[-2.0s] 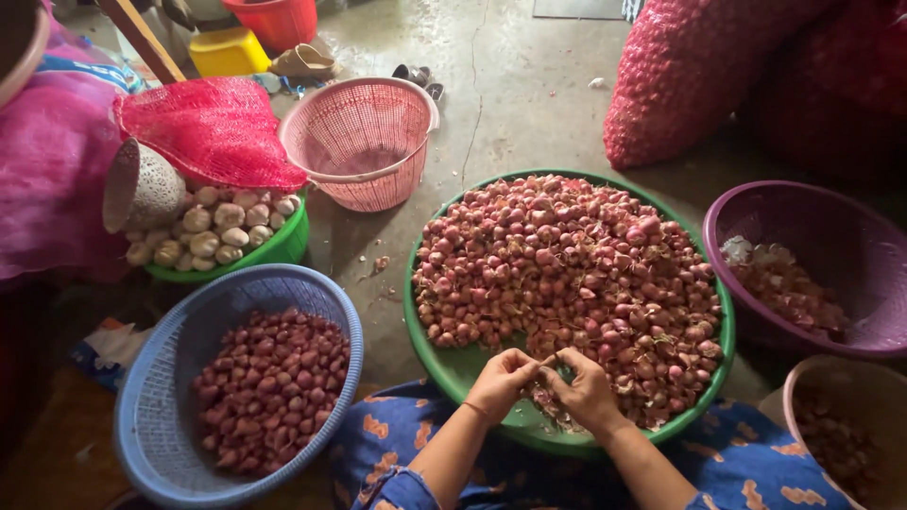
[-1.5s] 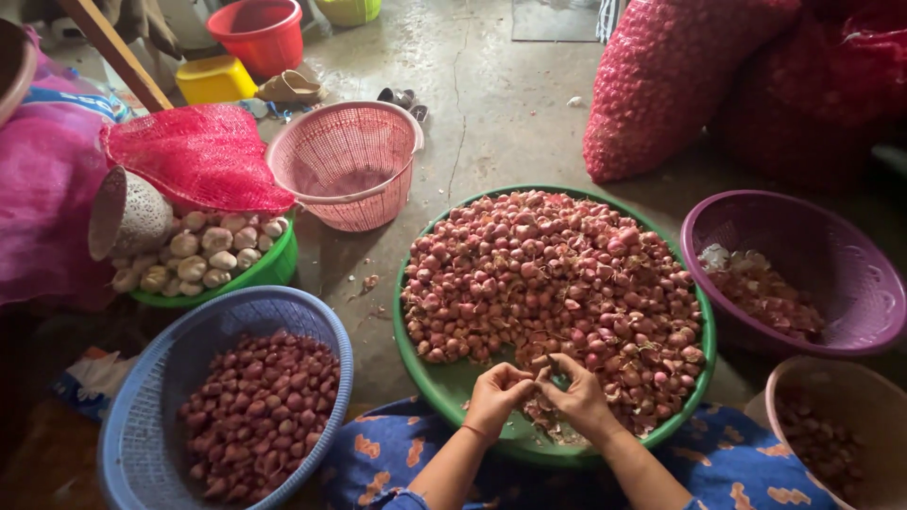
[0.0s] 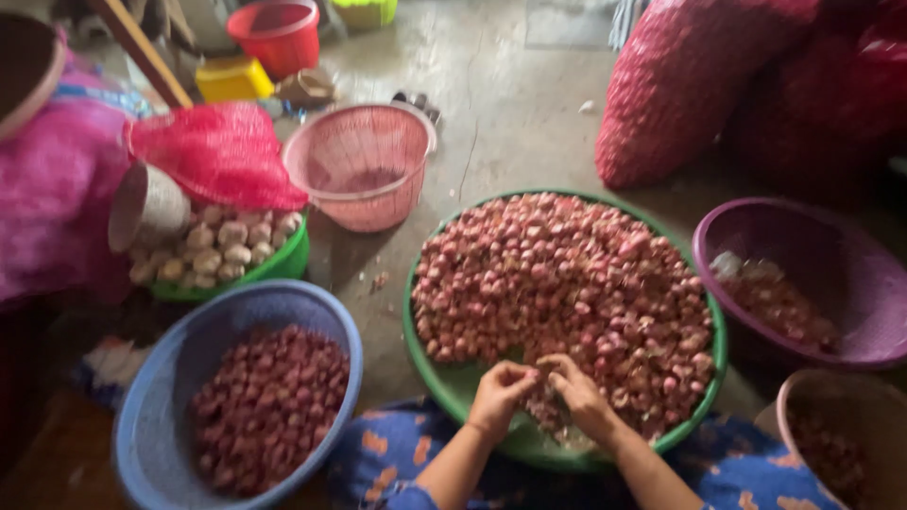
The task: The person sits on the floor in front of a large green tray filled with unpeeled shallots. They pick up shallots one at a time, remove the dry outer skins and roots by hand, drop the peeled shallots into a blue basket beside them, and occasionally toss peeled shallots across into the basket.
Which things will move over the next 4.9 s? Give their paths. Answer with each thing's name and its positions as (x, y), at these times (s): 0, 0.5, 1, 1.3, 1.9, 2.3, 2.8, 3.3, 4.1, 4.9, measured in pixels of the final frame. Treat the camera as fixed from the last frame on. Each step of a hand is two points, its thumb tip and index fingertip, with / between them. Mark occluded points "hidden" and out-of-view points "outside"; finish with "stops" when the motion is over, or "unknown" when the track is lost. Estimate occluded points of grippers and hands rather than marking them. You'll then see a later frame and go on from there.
small knife with teal handle: (557, 397) (561, 399) (565, 401) (569, 403) (572, 398) (559, 393) (543, 387) (557, 387) (557, 378) hidden
left hand: (539, 373)/(538, 368) (543, 381)/(537, 373) (537, 377)/(535, 368) (535, 375)/(534, 359) (449, 351)/(449, 342) (461, 337)/(463, 329) (527, 365)/(521, 369) (531, 378)/(528, 381) (536, 386)/(535, 373) (531, 380)/(526, 371)
right hand: (548, 372)/(537, 358) (551, 384)/(540, 367) (561, 377)/(545, 374) (563, 378)/(544, 368) (564, 370)/(549, 359) (553, 369)/(538, 357) (522, 393)/(525, 376) (537, 386)/(535, 386) (542, 383)/(538, 374) (545, 380)/(530, 375)

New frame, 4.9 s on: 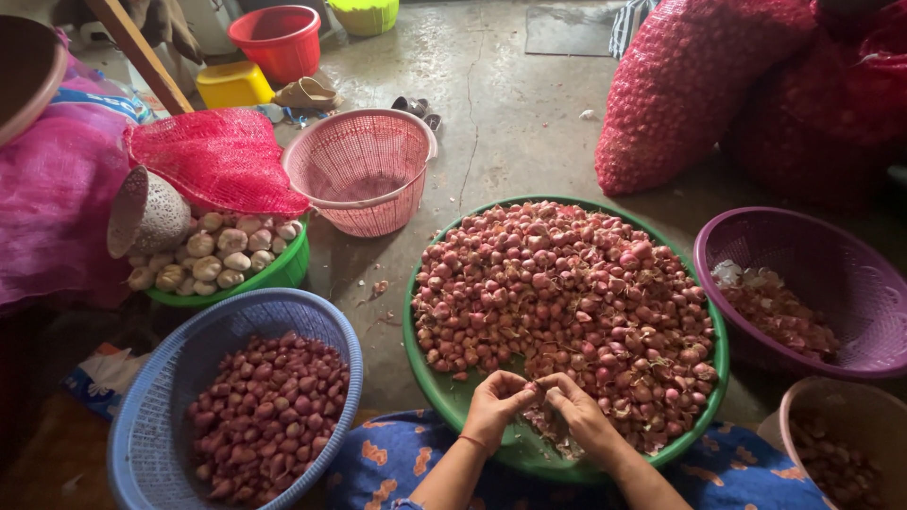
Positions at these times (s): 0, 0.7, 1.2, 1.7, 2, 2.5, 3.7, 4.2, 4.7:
pink-purple shallot: hidden hidden hidden hidden hidden (524, 369) (543, 387) stops
left hand: (532, 388)/(527, 379) (530, 387)/(525, 383) (539, 396)/(535, 394) (549, 409)/(544, 394) (495, 340)/(497, 326) (527, 369)/(519, 355) (545, 392)/(539, 387) (540, 387)/(541, 376) (533, 380)/(545, 376)
right hand: (546, 388)/(531, 383) (548, 399)/(535, 382) (543, 391)/(535, 385) (548, 397)/(551, 399) (550, 392)/(555, 385) (544, 386)/(542, 376) (553, 389)/(550, 383) (570, 389)/(559, 378) (556, 398)/(547, 385)

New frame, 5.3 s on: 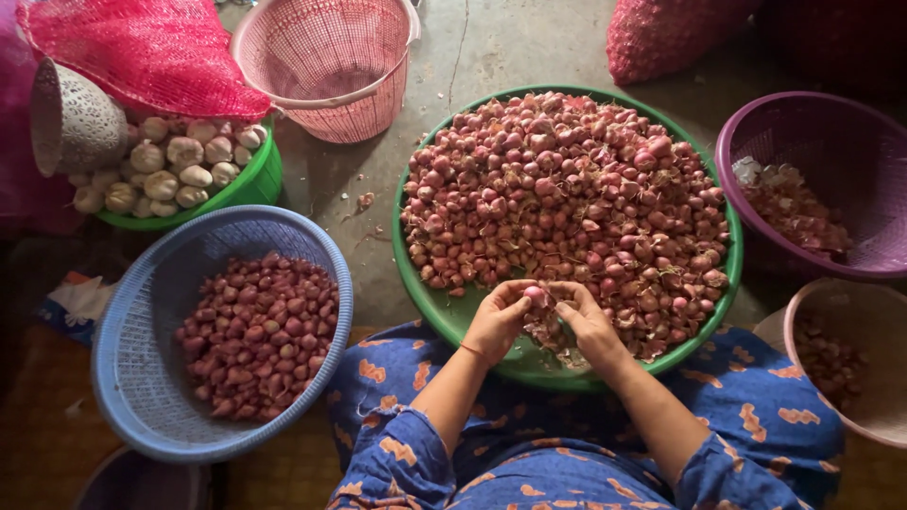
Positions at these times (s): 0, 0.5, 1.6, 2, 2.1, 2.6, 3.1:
left hand: (530, 295)/(535, 280) (529, 292)/(532, 280) (535, 293)/(530, 284) (538, 294)/(536, 288) (540, 296)/(539, 289) (523, 282)/(520, 297) (456, 259)/(454, 258)

